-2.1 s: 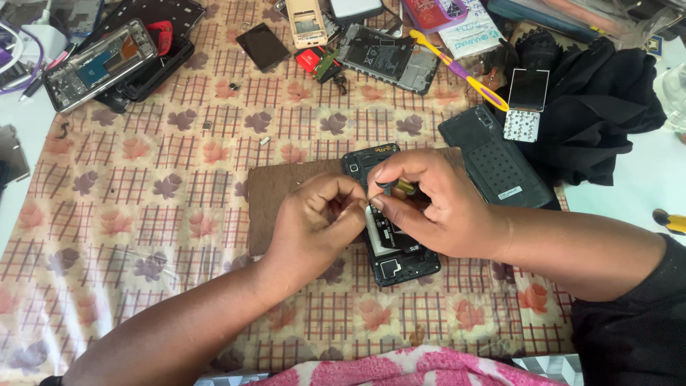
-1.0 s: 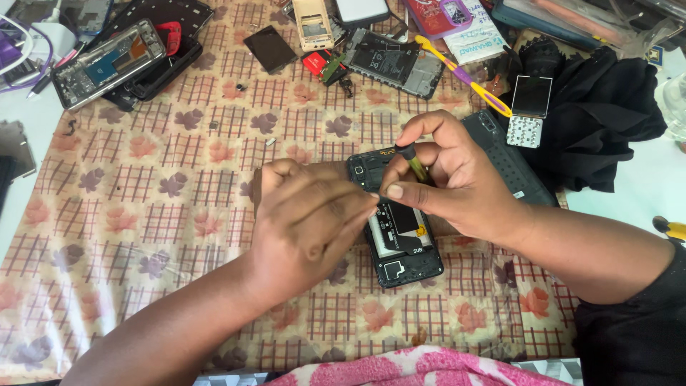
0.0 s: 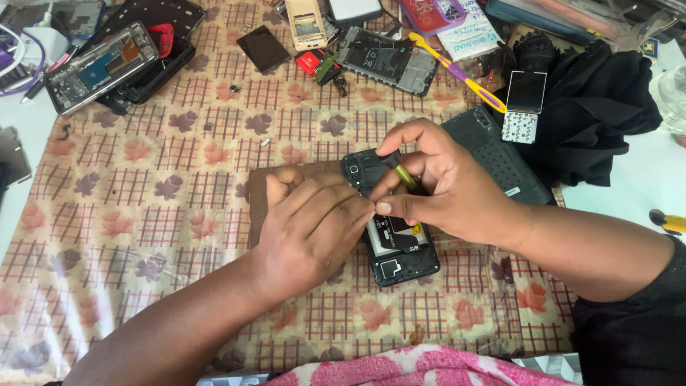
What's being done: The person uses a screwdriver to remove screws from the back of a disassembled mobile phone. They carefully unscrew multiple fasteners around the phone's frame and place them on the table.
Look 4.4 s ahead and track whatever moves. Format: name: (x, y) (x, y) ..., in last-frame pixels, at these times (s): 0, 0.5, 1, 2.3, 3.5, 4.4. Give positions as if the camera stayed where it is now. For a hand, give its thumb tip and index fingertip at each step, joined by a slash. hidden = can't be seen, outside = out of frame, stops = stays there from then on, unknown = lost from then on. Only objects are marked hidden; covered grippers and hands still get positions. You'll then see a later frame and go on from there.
black and green precision screwdriver: (405, 176) (406, 178) (406, 169) (415, 162) (420, 149) (413, 145)
left hand: (363, 212)/(364, 202) (364, 214)/(368, 203) (370, 213)/(357, 200) (371, 290)/(364, 282) stops
right hand: (387, 208)/(383, 153) (387, 209)/(380, 161) (393, 203)/(382, 150) (395, 183)/(392, 165) (406, 172)/(394, 151) (434, 135)/(448, 110)

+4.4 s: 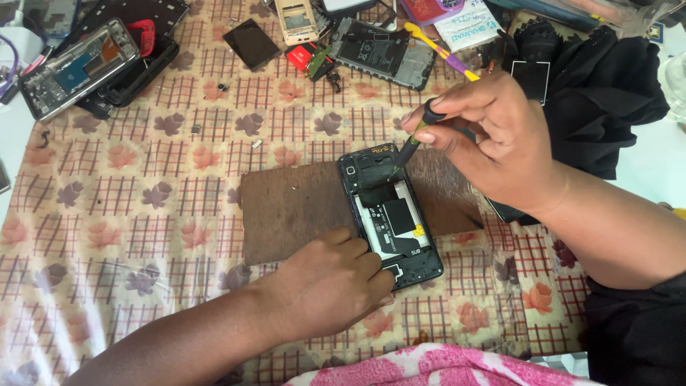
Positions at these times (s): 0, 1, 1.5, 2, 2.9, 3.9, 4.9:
black and green precision screwdriver: (411, 145) (407, 146) (408, 145) (408, 144) (409, 143) (412, 143) (416, 123)
right hand: (432, 134)/(446, 108) (428, 135)/(443, 111) (428, 134)/(444, 109) (428, 134)/(444, 108) (428, 128)/(449, 104) (435, 131)/(455, 107) (436, 92)/(443, 74)

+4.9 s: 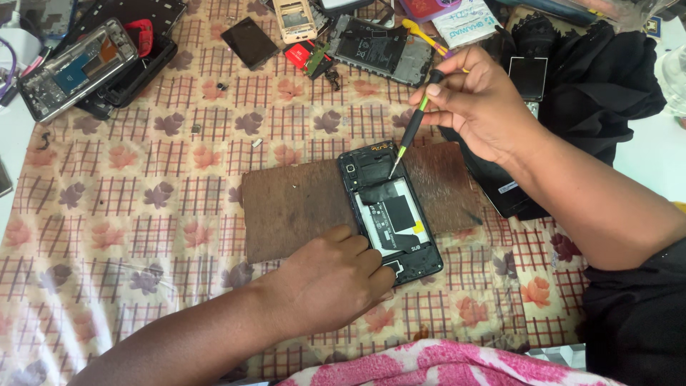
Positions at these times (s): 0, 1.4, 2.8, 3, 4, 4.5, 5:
black and green precision screwdriver: (415, 120) (416, 117) (415, 135) (415, 135) (412, 146) (407, 143) (403, 142)
right hand: (434, 89)/(441, 71) (436, 86)/(449, 64) (437, 118)/(457, 93) (438, 119)/(457, 93) (413, 157)/(431, 126) (403, 157)/(422, 116) (400, 158)/(420, 111)

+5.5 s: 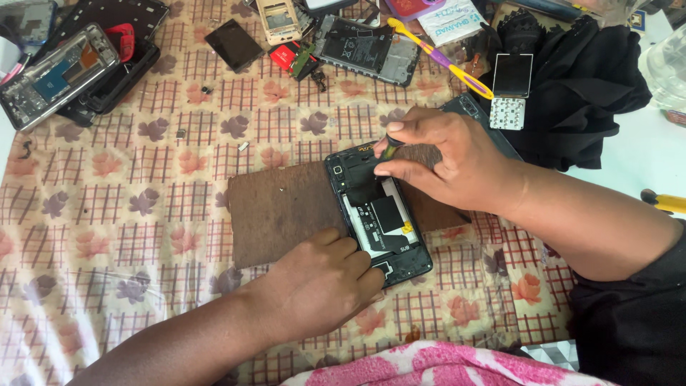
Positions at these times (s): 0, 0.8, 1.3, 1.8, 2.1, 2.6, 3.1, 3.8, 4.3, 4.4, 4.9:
right hand: (382, 170)/(393, 130) (388, 167)/(386, 134) (393, 157)/(391, 116) (389, 163)/(391, 116) (384, 168)/(399, 115) (384, 168)/(405, 116) (392, 162)/(392, 111) (388, 164)/(391, 118) (391, 163)/(389, 117) (393, 163)/(389, 115) (389, 168)/(396, 122)

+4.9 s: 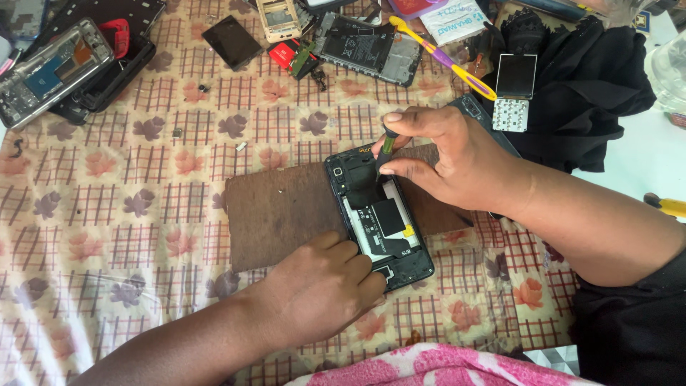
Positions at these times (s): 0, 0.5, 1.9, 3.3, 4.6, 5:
black and green precision screwdriver: (385, 150) (381, 156) (377, 158) (376, 151) (392, 121) (366, 160)
left hand: (358, 301)/(355, 294) (365, 303)/(355, 296) (363, 300)/(354, 293) (357, 301)/(350, 293) (273, 197)/(275, 193) (285, 193)/(292, 191)
right hand: (390, 171)/(398, 125) (387, 174)/(385, 131) (383, 175)/(377, 133) (378, 173)/(383, 121) (389, 145)/(409, 71) (380, 159)/(405, 119)

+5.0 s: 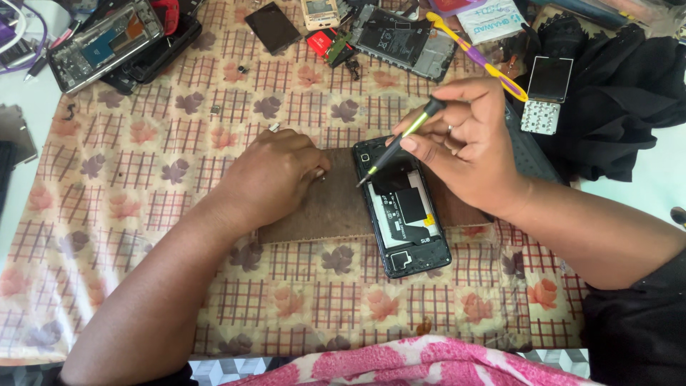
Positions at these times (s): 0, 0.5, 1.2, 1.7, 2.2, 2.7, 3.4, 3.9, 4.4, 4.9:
black and green precision screwdriver: (399, 143) (375, 153) (360, 160) (373, 147) (450, 95) (479, 128) stops
tiny silver screw: (324, 178) (324, 178) (324, 178) (324, 171) (382, 141) (421, 163) stops
left hand: (315, 171)/(321, 170) (300, 169)/(308, 165) (294, 169)/(307, 164) (290, 170)/(308, 164) (382, 258)/(355, 243) (380, 309)/(382, 304) stops
right hand: (413, 142)/(443, 103) (393, 159)/(419, 132) (381, 164)/(403, 143) (394, 153)/(422, 131) (477, 82)/(519, 63) (510, 115)/(554, 93) (507, 119)/(549, 98) stops

